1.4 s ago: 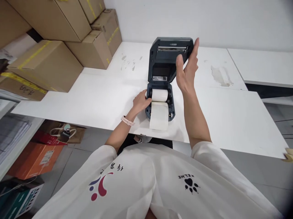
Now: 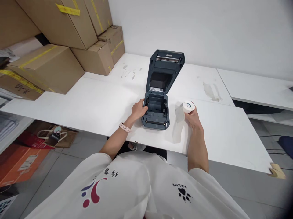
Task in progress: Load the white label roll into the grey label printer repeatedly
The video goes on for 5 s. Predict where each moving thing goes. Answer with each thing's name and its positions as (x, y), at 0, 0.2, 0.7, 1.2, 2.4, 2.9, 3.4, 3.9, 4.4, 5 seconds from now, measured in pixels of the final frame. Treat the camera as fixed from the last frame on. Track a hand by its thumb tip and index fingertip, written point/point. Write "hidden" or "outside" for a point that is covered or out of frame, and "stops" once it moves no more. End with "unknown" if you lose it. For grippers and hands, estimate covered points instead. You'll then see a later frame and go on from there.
grey label printer: (157, 97) (157, 99) (157, 91) (157, 92) (157, 109) (157, 109) (156, 107) (158, 108) (158, 95) (158, 93)
white label roll: (188, 108) (184, 106) (156, 101) (154, 104) hidden hidden hidden hidden (156, 104) (156, 104)
left hand: (145, 108)/(145, 100) (145, 108)/(145, 100) (145, 108)/(145, 100) (145, 108)/(145, 100) (150, 113)/(144, 104) (153, 134)/(146, 141) (142, 119)/(143, 114) (148, 122)/(150, 108) (148, 105)/(144, 96) (145, 108)/(145, 102)
right hand: (181, 112)/(188, 103) (178, 107)/(180, 101) (156, 109)/(154, 97) (153, 103)/(152, 98) (165, 115)/(174, 104) (166, 115)/(170, 106) (157, 121)/(157, 115) (170, 128)/(172, 116) (176, 86)/(188, 70) (155, 111)/(152, 98)

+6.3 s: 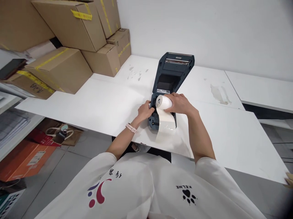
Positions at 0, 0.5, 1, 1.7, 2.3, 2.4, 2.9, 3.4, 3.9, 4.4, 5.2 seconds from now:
grey label printer: (165, 92) (164, 95) (165, 101) (165, 111) (164, 114) (165, 111) (165, 112) (166, 98) (166, 91) (163, 98) (164, 100)
white label roll: (164, 102) (162, 107) (162, 107) (162, 107) (162, 107) (162, 107) (162, 107) (162, 107) (161, 106) (176, 106) (189, 112)
left hand: (152, 109)/(151, 103) (152, 109)/(151, 103) (146, 103)/(144, 100) (158, 117)/(154, 110) (155, 131)/(154, 139) (150, 128)/(152, 132) (154, 127)/(149, 114) (153, 108)/(150, 101) (151, 109)/(151, 105) stops
right hand: (165, 109)/(163, 97) (181, 82)/(178, 78) (193, 90)/(180, 90) (170, 118)/(179, 108) (167, 121)/(164, 116) (166, 121)/(163, 116) (176, 129)/(179, 117) (185, 78)/(196, 62) (161, 104)/(160, 96) (176, 116)/(172, 98) (181, 119)/(191, 106)

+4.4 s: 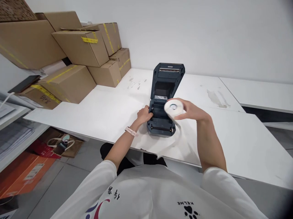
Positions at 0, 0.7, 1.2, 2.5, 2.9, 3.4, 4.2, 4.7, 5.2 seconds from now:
grey label printer: (161, 103) (162, 105) (162, 103) (161, 113) (163, 115) (163, 114) (162, 115) (160, 103) (160, 102)
white label roll: (174, 109) (188, 116) hidden hidden hidden hidden hidden (161, 111) (161, 111)
left hand: (151, 114)/(150, 110) (151, 114)/(150, 110) (151, 114)/(150, 110) (147, 105)/(146, 99) (158, 117)/(152, 107) (157, 138)/(154, 143) (151, 127)/(149, 118) (154, 110)/(151, 100) (151, 114)/(151, 105)
right hand: (173, 118)/(168, 101) (181, 123)/(190, 110) unknown

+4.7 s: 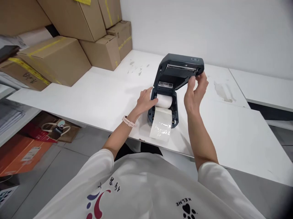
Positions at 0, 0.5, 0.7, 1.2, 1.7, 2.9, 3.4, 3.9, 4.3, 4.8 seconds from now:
grey label printer: (165, 91) (164, 90) (163, 88) (163, 87) (163, 94) (163, 88) (165, 90) (169, 100) (168, 101) (167, 102)
left hand: (157, 99)/(154, 87) (152, 103)/(153, 93) (152, 104)/(153, 93) (154, 103)/(153, 93) (153, 103)/(153, 93) (153, 104)/(153, 92) (153, 97)/(153, 92) (163, 106)/(160, 91) (160, 112)/(156, 99) (162, 124)/(157, 137)
right hand: (194, 80)/(199, 66) (173, 73)/(191, 46) (175, 69)/(193, 43) (163, 106)/(160, 88) unknown

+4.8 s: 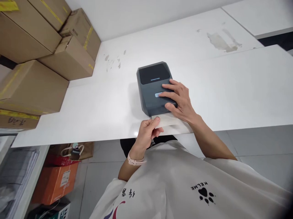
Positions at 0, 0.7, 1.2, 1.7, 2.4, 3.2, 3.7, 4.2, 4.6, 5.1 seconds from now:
grey label printer: (155, 89) (157, 88) (150, 69) (150, 65) (153, 75) (149, 67) (149, 72) (152, 82) (155, 92) (156, 93)
white label roll: (154, 86) (154, 86) (154, 86) (152, 86) (192, 76) (153, 82) (154, 86) (154, 86) hidden hidden
left hand: (159, 116)/(159, 132) (144, 110)/(139, 96) (144, 91)/(136, 82) (142, 94)/(142, 88) (142, 94)/(141, 88) (142, 94)/(141, 88) (142, 95)/(141, 88) (131, 87)/(135, 87) (150, 93)/(139, 82) (154, 121)/(156, 129)
right hand: (164, 103)/(158, 95) (178, 109)/(179, 88) (157, 20)/outside (149, 91)/(144, 82) (187, 81)/(190, 65) (155, 91)/(149, 77) (155, 42)/(152, 38) unknown

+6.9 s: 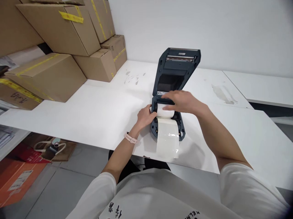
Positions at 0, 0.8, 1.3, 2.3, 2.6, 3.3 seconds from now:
grey label printer: (168, 91) (167, 102) (166, 101) (165, 100) (169, 110) (169, 109)
white label roll: (165, 110) (196, 116) (193, 105) (165, 111) hidden hidden
left hand: (154, 114)/(153, 106) (154, 114)/(153, 106) (154, 114)/(154, 106) (155, 111)/(154, 106) (145, 102)/(148, 98) (175, 113)/(175, 95)
right hand: (162, 106)/(161, 97) (191, 121)/(193, 107) (179, 110)/(175, 99) (209, 48)/(193, 44) (197, 94)/(183, 104) (165, 124)/(163, 106)

